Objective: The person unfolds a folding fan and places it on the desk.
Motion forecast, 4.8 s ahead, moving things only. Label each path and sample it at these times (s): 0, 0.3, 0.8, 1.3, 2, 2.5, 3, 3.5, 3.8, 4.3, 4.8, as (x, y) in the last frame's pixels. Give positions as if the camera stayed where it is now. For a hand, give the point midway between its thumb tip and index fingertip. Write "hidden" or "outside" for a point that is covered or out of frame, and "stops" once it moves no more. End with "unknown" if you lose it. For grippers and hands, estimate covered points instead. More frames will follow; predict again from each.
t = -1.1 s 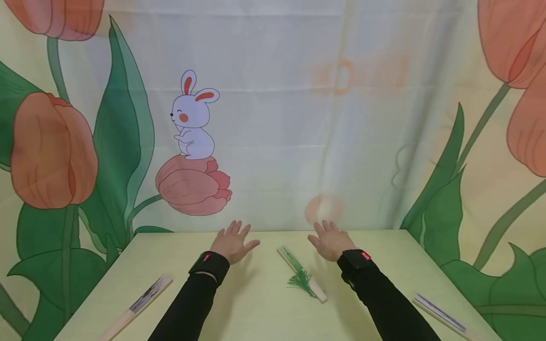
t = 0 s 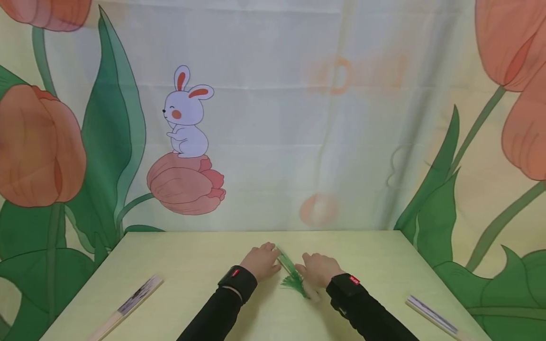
green folding fan with tassel: (295, 272) (294, 271) (295, 272) (296, 275) (297, 270) (281, 253) (273, 238) (265, 232) stops
left hand: (278, 256) (287, 263) (293, 269) (293, 273) (292, 265) (273, 238) (267, 229) (264, 233) stops
right hand: (300, 260) (300, 270) (300, 278) (301, 281) (297, 273) (280, 263) (270, 250) (259, 245) (263, 239) stops

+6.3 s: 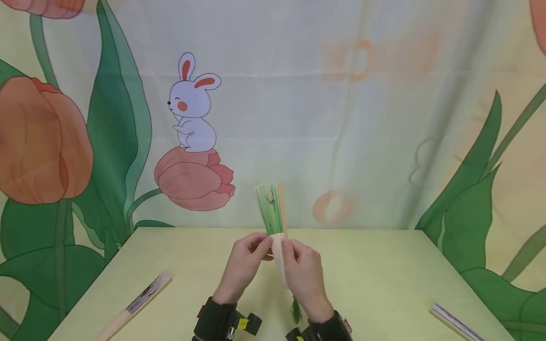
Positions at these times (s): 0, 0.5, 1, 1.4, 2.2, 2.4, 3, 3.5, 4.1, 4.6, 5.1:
green folding fan with tassel: (276, 233) (277, 233) (278, 232) (278, 229) (280, 224) (280, 224) (281, 221) (281, 219) (283, 215) (283, 212) (285, 210)
left hand: (274, 235) (274, 235) (273, 238) (269, 237) (268, 236) (267, 236) (264, 233) (263, 233) (263, 232) stops
right hand: (280, 240) (281, 239) (284, 243) (285, 236) (293, 239) (293, 238) (296, 237) (297, 238) (302, 237) (305, 236) (309, 236)

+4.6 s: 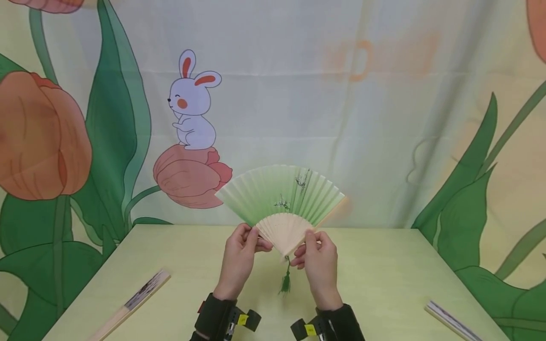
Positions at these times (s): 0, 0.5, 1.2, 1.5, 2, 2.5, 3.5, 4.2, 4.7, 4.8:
green folding fan with tassel: (282, 210) (284, 208) (286, 201) (287, 199) (288, 197) (292, 198) (289, 209) (315, 221) (337, 234) (343, 234)
left hand: (259, 229) (259, 228) (261, 224) (261, 222) (261, 223) (267, 225) (259, 227) (252, 232) (274, 243) (280, 244)
right hand: (304, 234) (307, 234) (312, 232) (313, 232) (314, 233) (317, 232) (315, 236) (338, 239) (359, 252) (365, 253)

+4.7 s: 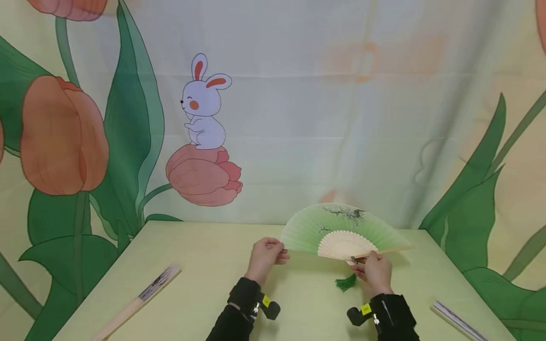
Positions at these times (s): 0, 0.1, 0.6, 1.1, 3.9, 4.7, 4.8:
green folding fan with tassel: (343, 232) (349, 233) (368, 241) (373, 252) (372, 248) stops
white folding fan with red blossoms: (461, 322) (461, 322) (461, 322) (461, 322) (439, 294) (361, 272) (354, 266)
left hand: (281, 240) (287, 242) (306, 251) (308, 258) (390, 294) (357, 281) (351, 274)
right hand: (365, 250) (371, 252) (385, 260) (385, 270) (417, 290) (343, 228) (337, 221)

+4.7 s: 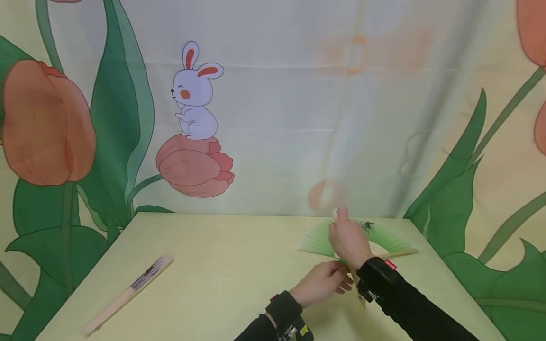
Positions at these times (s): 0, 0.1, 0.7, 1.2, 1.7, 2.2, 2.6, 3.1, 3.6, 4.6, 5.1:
white folding fan with red blossoms: (350, 260) (344, 255) (314, 243) (291, 229) (275, 218) (273, 225) (273, 225) (271, 222) (271, 221) (272, 216) (272, 214)
left hand: (346, 269) (340, 263) (315, 252) (295, 245) (281, 230) (275, 230) (274, 228) (272, 224) (271, 224) (266, 223) (263, 221)
right hand: (334, 219) (328, 213) (307, 196) (283, 208) (275, 212) (273, 222) (272, 224) (272, 220) (272, 220) (282, 217) (284, 217)

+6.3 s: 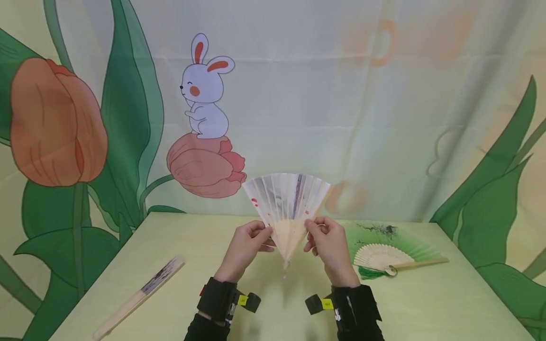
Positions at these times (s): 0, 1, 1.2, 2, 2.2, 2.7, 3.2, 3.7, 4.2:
white folding fan with red blossoms: (288, 215) (286, 211) (285, 211) (285, 204) (284, 204) (283, 203) (281, 199) (282, 197) (281, 191)
left hand: (273, 226) (267, 223) (265, 223) (261, 221) (261, 221) (258, 219) (254, 218) (253, 217) (251, 213)
right hand: (306, 222) (312, 219) (314, 219) (318, 216) (318, 216) (321, 216) (322, 216) (326, 216) (330, 214)

